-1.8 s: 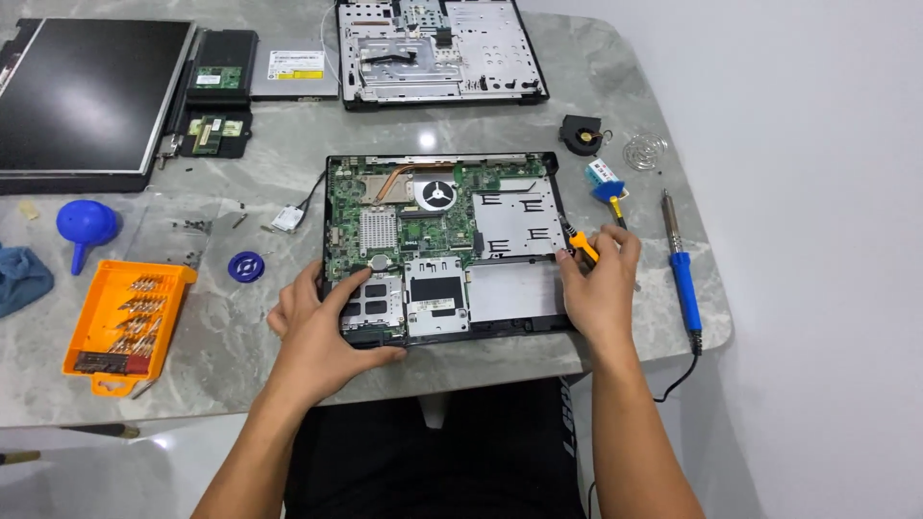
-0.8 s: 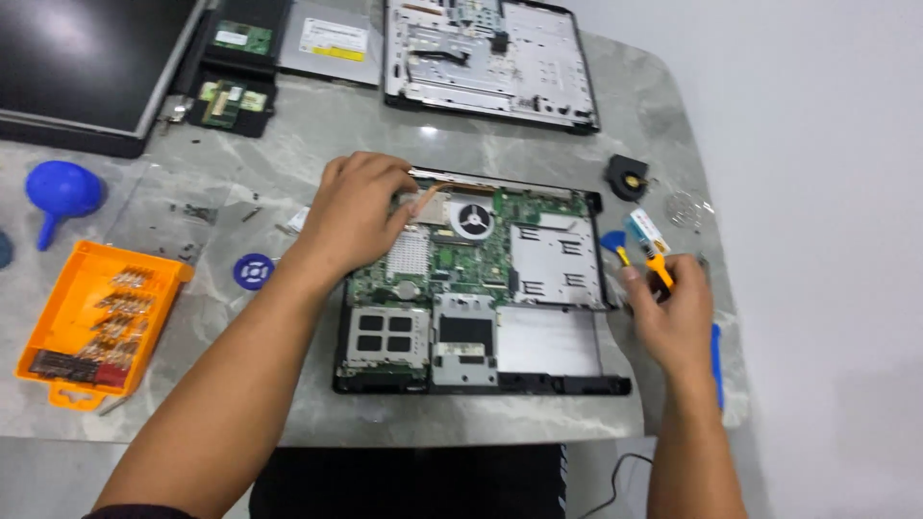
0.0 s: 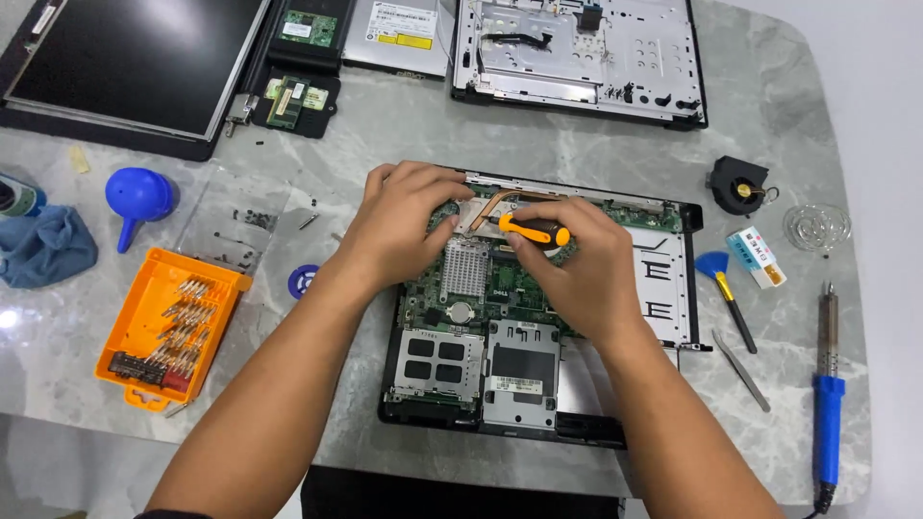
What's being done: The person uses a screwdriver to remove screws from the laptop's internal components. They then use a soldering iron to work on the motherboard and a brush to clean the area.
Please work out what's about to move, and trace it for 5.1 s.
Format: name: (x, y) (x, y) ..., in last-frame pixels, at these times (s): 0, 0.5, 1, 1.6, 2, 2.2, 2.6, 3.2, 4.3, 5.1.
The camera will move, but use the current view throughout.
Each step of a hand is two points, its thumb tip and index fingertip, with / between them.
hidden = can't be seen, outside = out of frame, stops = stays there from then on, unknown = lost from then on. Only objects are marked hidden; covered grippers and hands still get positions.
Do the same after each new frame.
orange and black screwdriver: (531, 231) (521, 234) (524, 229) (532, 216) (523, 223) (525, 222) (524, 225) (824, 381) (786, 391) (786, 391)
blue-handled soldering iron: (828, 396) (828, 396) (828, 396) (828, 396) (828, 396) (828, 396) (828, 396) (828, 396) (876, 400) outside
left hand: (453, 218)/(468, 199) (449, 216)/(467, 188) (458, 227)/(467, 187) (459, 223)/(469, 182) (460, 225)/(469, 185) (460, 224)/(469, 187) (459, 221)/(471, 185) (478, 226)/(471, 198) (462, 215)/(475, 177) (320, 278)/(309, 237)
right hand: (512, 236)/(514, 212) (505, 240)/(505, 220) (508, 242)/(511, 219) (515, 222)/(516, 211) (503, 239)/(511, 221) (507, 236)/(512, 218) (504, 239)/(511, 218) (819, 376)/(830, 382) (857, 433)/(875, 443) outside

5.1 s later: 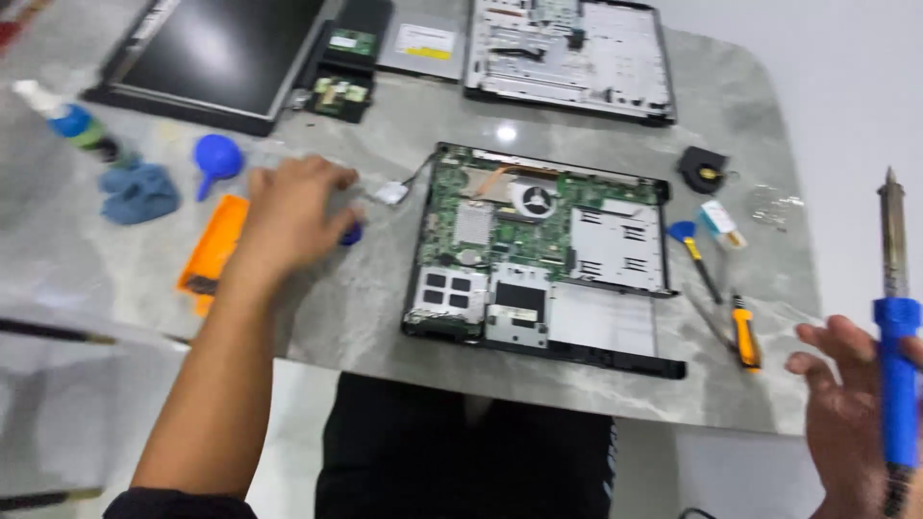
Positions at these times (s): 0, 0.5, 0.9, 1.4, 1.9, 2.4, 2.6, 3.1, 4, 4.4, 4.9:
blue-handled soldering iron: (897, 329) (758, 291) (597, 114) (550, 108) (547, 136) stops
small round blue solder wick spool: (350, 232) (391, 199) (462, 162) (462, 170) (464, 177) stops
left hand: (359, 213)/(352, 183) (402, 204)/(400, 193) (468, 161)/(471, 148) (465, 166)/(470, 152) (468, 173)/(472, 159) (468, 176)/(472, 164) (469, 175)/(471, 164) (468, 176)/(473, 164) (466, 176)/(472, 167) (466, 177)/(474, 156) (467, 172)/(477, 167)
right hand: (919, 400)/(904, 342) (686, 280)/(706, 254) (609, 176)/(632, 182) (589, 210)/(605, 212) (572, 207)/(587, 213) (565, 205)/(581, 210) stops

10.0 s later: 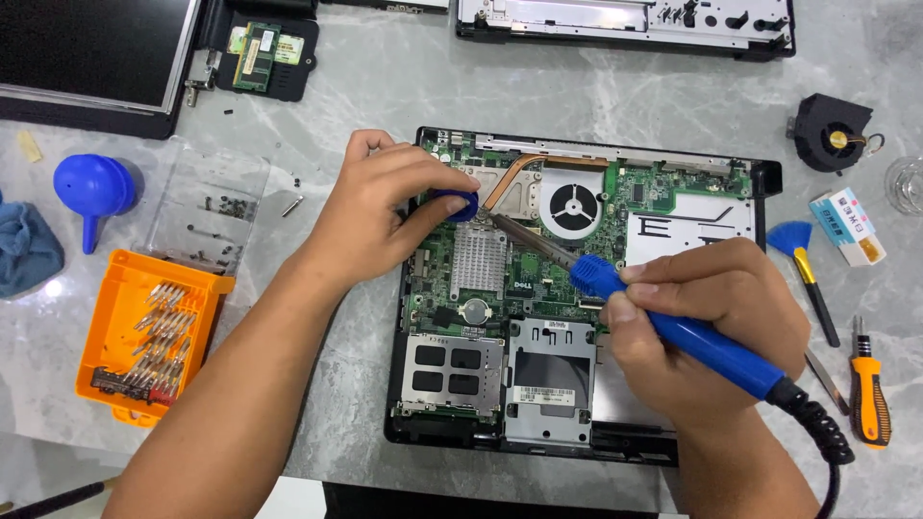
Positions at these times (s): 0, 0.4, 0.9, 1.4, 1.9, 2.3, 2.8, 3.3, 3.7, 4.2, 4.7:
left hand: (465, 201)/(474, 192) (464, 201)/(475, 192) (466, 199)/(472, 188) (467, 199)/(475, 193) (467, 200)/(475, 194) (469, 200)/(463, 189) (469, 207)/(456, 192) (467, 207)/(454, 192) (467, 207)/(453, 194) (466, 207)/(452, 194) (463, 201)/(450, 184)

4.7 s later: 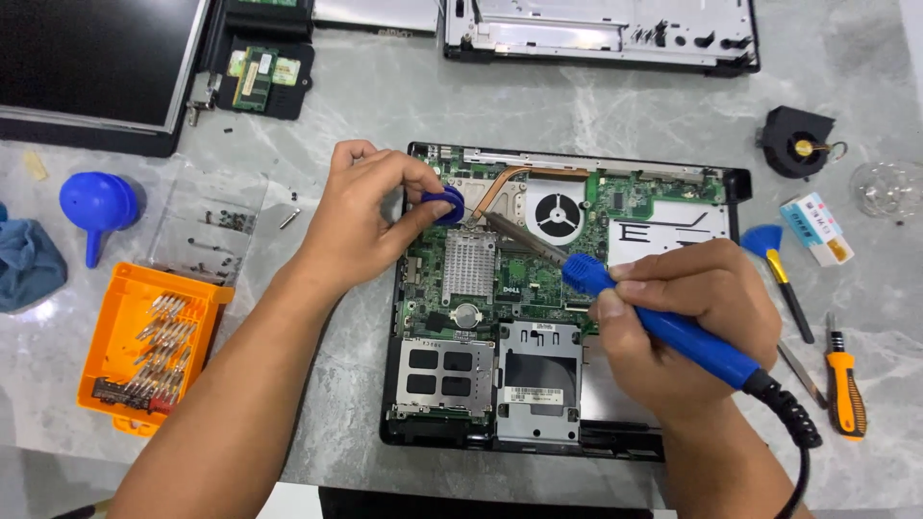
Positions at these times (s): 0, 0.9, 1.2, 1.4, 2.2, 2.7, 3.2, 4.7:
blue-handled soldering iron: (620, 294) (758, 423) outside outside outside outside outside outside
small round blue solder wick spool: (444, 205) (441, 225) (590, 518) outside (312, 325) (332, 326) (332, 323) (325, 322)
left hand: (452, 210)/(439, 195) (439, 273)/(394, 274) outside outside (311, 377)/(238, 373) (325, 356)/(309, 347) (318, 352)/(292, 324) (356, 373)/(321, 338)
right hand: (605, 282)/(635, 299) (739, 455)/(685, 416) outside outside outside outside outside/(910, 416) (916, 459)/outside

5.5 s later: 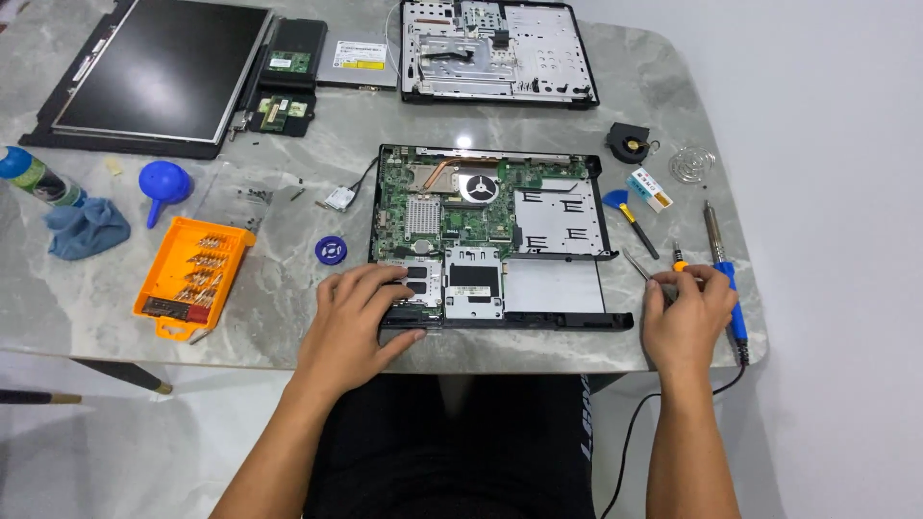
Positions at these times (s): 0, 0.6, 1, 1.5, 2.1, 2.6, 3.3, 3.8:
laptop base with green motherboard: (490, 236) (490, 236) (485, 238) (499, 224) (504, 144) (505, 153) (498, 154) (495, 154)
left hand: (418, 335)/(410, 297) (392, 302)/(363, 282) (379, 288)/(365, 277) (384, 291)/(373, 262) (399, 216)/(378, 184) (404, 224)/(371, 189) (396, 214)/(374, 194) (392, 213)/(370, 196)
right hand: (656, 287)/(660, 283) (582, 311)/(605, 303) (557, 338)/(594, 318) (636, 282)/(660, 263) (594, 201)/(609, 192) (600, 212)/(613, 213) (594, 217)/(621, 197) (571, 224)/(580, 203)

